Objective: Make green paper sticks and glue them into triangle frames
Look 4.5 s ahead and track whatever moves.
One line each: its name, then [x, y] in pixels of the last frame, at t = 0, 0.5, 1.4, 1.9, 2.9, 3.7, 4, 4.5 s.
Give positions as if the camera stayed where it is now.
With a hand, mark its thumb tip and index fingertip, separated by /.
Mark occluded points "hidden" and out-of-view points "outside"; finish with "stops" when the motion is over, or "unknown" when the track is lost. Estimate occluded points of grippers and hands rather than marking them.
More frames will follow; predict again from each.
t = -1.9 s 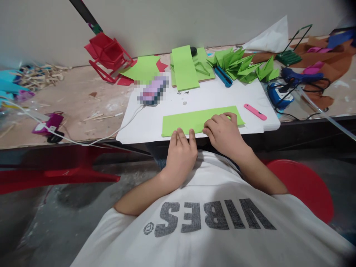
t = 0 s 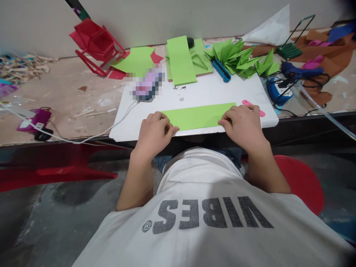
left hand: [174, 127]/[170, 132] [168, 127]/[164, 132] [196, 131]/[194, 130] [204, 126]/[206, 128] [206, 126]/[201, 126] [210, 124]/[201, 127] stops
right hand: [222, 118]/[222, 124] [234, 117]/[235, 123] [238, 120]/[237, 122] [224, 123]/[222, 126] [225, 120]/[228, 125] [222, 120]/[222, 125] [240, 119]/[235, 122] [227, 126]/[218, 125]

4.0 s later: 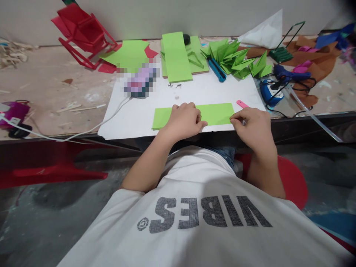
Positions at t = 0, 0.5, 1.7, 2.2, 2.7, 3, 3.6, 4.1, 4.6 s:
left hand: [203, 122]/[196, 126] [204, 122]/[197, 126] [180, 129]/[175, 132] [172, 129]/[166, 133] [172, 132]/[167, 131] [172, 135]/[172, 134] [182, 150]/[184, 133] [175, 145]/[175, 131] [206, 141]/[204, 123]
right hand: [234, 119]/[229, 121] [221, 125]/[213, 124] [195, 138]/[195, 128] [189, 141]/[190, 128] [184, 142]/[184, 128] [185, 142]/[184, 129] [186, 141]/[184, 129] [199, 135]/[202, 124] [216, 130]/[218, 119]

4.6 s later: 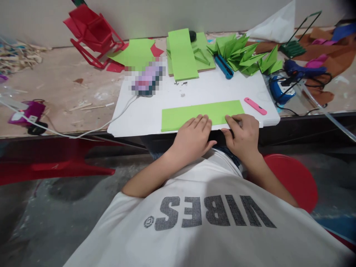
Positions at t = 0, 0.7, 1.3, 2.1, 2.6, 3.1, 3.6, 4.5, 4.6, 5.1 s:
left hand: [212, 139]/[210, 121] [221, 136]/[221, 114] [213, 122]/[218, 120] [216, 120]/[214, 122] [215, 120]/[212, 123] [215, 121]/[210, 124] [211, 122]/[205, 128] [184, 123]/[178, 131] [181, 123]/[174, 130] [168, 126]/[178, 129]
right hand: [222, 128]/[224, 117] [224, 126]/[225, 119] [232, 120]/[233, 124] [233, 116]/[235, 121] [232, 115]/[237, 121] [222, 117]/[229, 121] [238, 115]/[242, 120] [247, 119]/[241, 119] [247, 119]/[240, 120] [233, 122]/[225, 124]

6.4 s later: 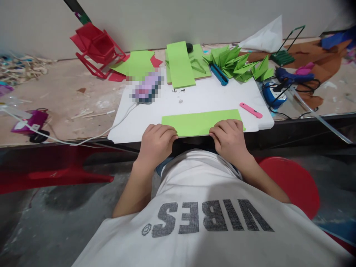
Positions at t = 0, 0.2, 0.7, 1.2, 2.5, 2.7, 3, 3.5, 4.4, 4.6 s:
left hand: [175, 133]/[175, 138] [174, 132]/[175, 136] [174, 131]/[174, 136] [170, 131]/[170, 135] [162, 133]/[168, 134] [167, 138]/[176, 133] [179, 143]/[177, 126] [182, 144]/[179, 127] stops
right hand: [213, 131]/[210, 135] [209, 132]/[208, 135] [199, 130]/[197, 134] [206, 127]/[205, 132] [240, 125]/[233, 127] [237, 129]/[227, 128] [226, 134]/[216, 124] [201, 141]/[190, 129] [220, 136]/[217, 122] [228, 136]/[227, 122]

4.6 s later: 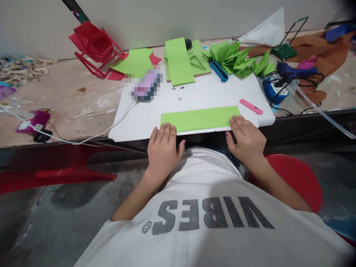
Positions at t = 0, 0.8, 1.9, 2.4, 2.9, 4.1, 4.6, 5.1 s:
left hand: [182, 140]/[177, 125] [219, 140]/[222, 123] [222, 140]/[222, 125] [222, 139]/[222, 125] [222, 135]/[221, 126] [221, 135]/[219, 125] [219, 138]/[219, 126] [208, 141]/[206, 125]

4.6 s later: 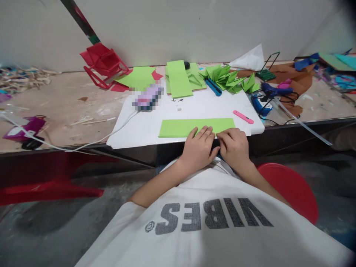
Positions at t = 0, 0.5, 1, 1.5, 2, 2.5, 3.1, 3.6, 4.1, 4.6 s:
left hand: [216, 146]/[216, 134] [205, 148]/[204, 134] [192, 143]/[196, 139] [178, 139]/[187, 142] [170, 135]/[178, 136] [165, 133]/[173, 135] [188, 146]/[186, 133] [190, 146]/[188, 132] [191, 147]/[189, 132] [200, 149]/[195, 131]
right hand: [221, 138]/[216, 138] [224, 143]/[220, 136] [213, 142]/[208, 139] [213, 137]/[209, 140] [223, 131]/[219, 134] [224, 129]/[219, 133] [225, 131]/[218, 133] [200, 146]/[194, 133] [199, 147]/[193, 133] [202, 146]/[197, 132]

